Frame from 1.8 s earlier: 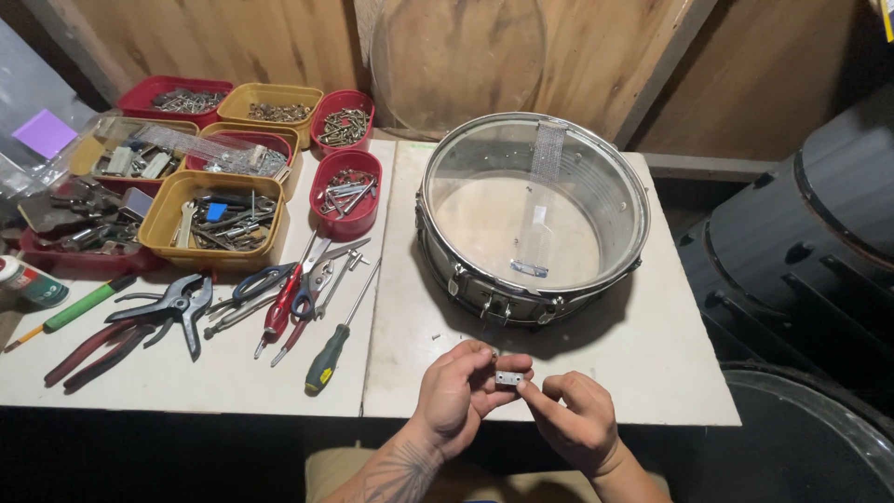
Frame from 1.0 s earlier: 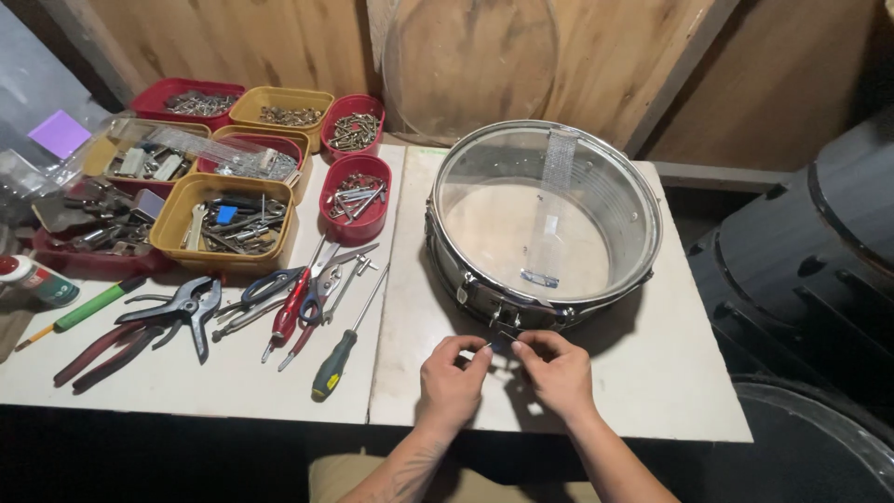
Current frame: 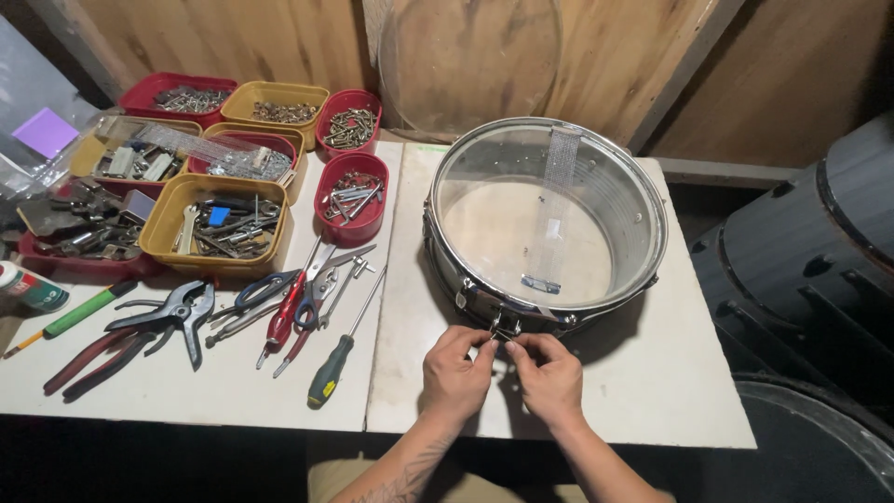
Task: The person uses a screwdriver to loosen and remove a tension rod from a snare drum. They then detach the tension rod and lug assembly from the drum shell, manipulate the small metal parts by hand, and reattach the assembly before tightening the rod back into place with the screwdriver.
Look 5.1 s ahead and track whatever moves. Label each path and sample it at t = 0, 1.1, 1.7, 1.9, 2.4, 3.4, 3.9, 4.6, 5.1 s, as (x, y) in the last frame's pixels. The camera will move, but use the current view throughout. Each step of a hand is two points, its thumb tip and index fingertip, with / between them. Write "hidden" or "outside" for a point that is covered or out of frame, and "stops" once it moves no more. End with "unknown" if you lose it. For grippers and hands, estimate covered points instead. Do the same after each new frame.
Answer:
right hand: (511, 344)/(513, 345) (510, 340)/(520, 338) (510, 340)/(518, 338) (511, 339)/(519, 338) (510, 339)/(518, 339) (508, 342)/(516, 337) (506, 341)/(512, 337) (506, 341)/(509, 338) (504, 344)/(491, 336)

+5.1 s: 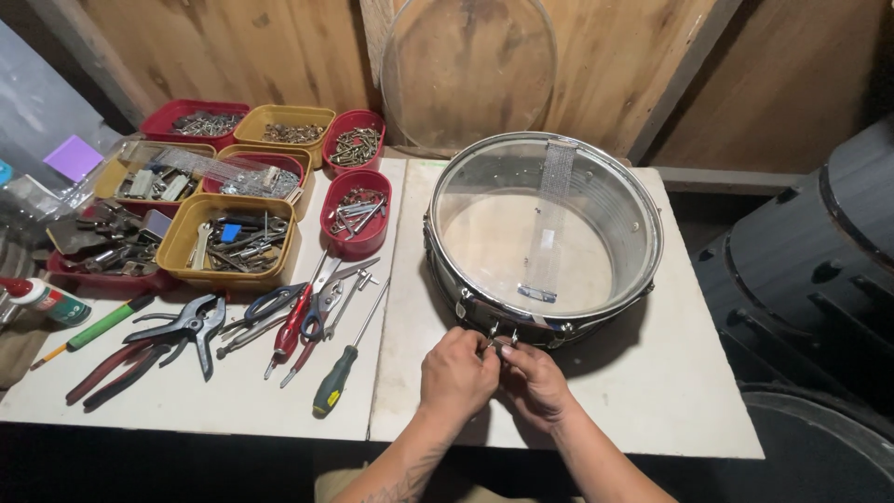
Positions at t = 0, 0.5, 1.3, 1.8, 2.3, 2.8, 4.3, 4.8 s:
right hand: (502, 351)/(489, 344) (502, 349)/(536, 357) (523, 374)/(502, 348) (517, 350)/(506, 337) (515, 334)/(506, 326) (518, 340)/(510, 328) (513, 350)/(504, 340) (511, 349)/(504, 341)

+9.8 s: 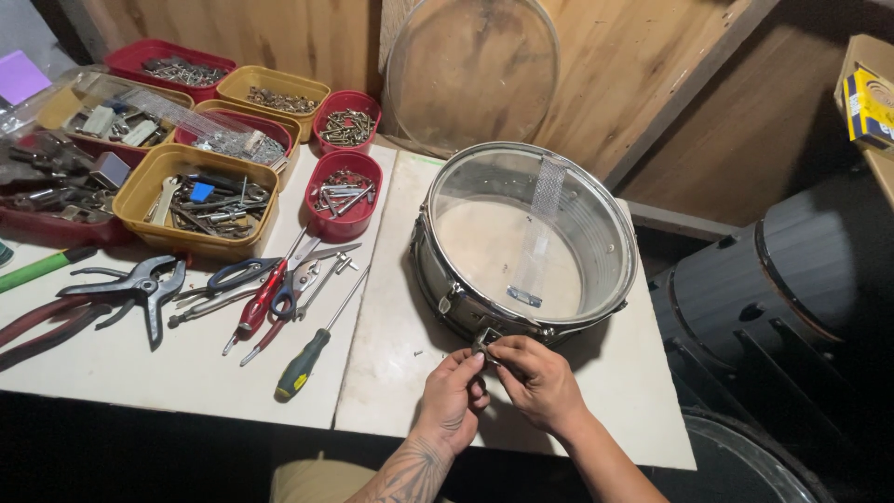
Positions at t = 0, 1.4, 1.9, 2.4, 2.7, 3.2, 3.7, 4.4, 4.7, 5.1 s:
left hand: (482, 356)/(475, 356) (482, 354)/(481, 355) (482, 353)/(485, 352) (481, 355)/(477, 353) (481, 350)/(482, 348) (477, 334)/(479, 339) (480, 329)/(479, 342) (479, 335)/(488, 322) (469, 340)/(478, 329) (476, 349)/(468, 346)
right hand: (497, 364)/(490, 351) (498, 362)/(490, 348) (499, 360)/(492, 346) (496, 361)/(488, 346) (498, 358)/(490, 343) (493, 343)/(486, 334) stops

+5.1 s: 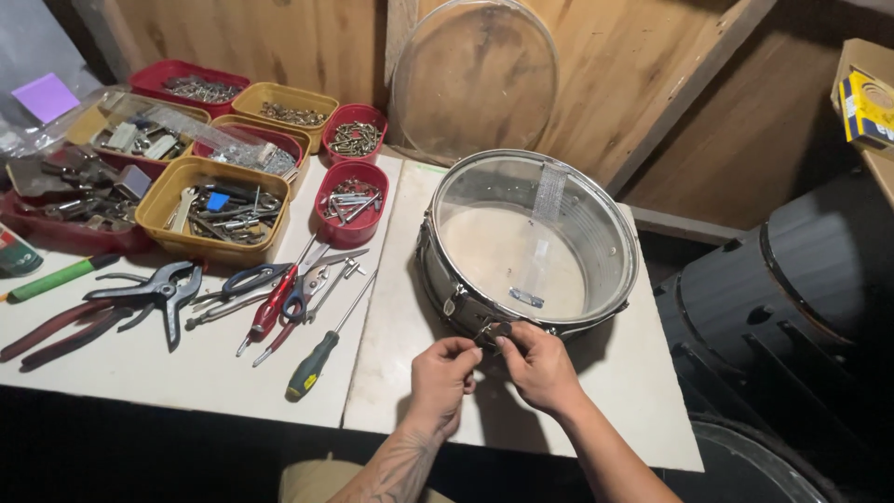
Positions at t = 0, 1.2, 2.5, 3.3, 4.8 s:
small metal screw: hidden hidden (536, 355) (531, 343) (496, 351)
left hand: (480, 350)/(473, 347) (479, 355)/(472, 353) (505, 363)/(499, 357) (477, 359)/(473, 355) (482, 357)/(481, 357)
right hand: (502, 340)/(492, 329) (511, 334)/(510, 323) (549, 365)/(535, 349) (537, 351)/(534, 344) (501, 361)/(493, 347)

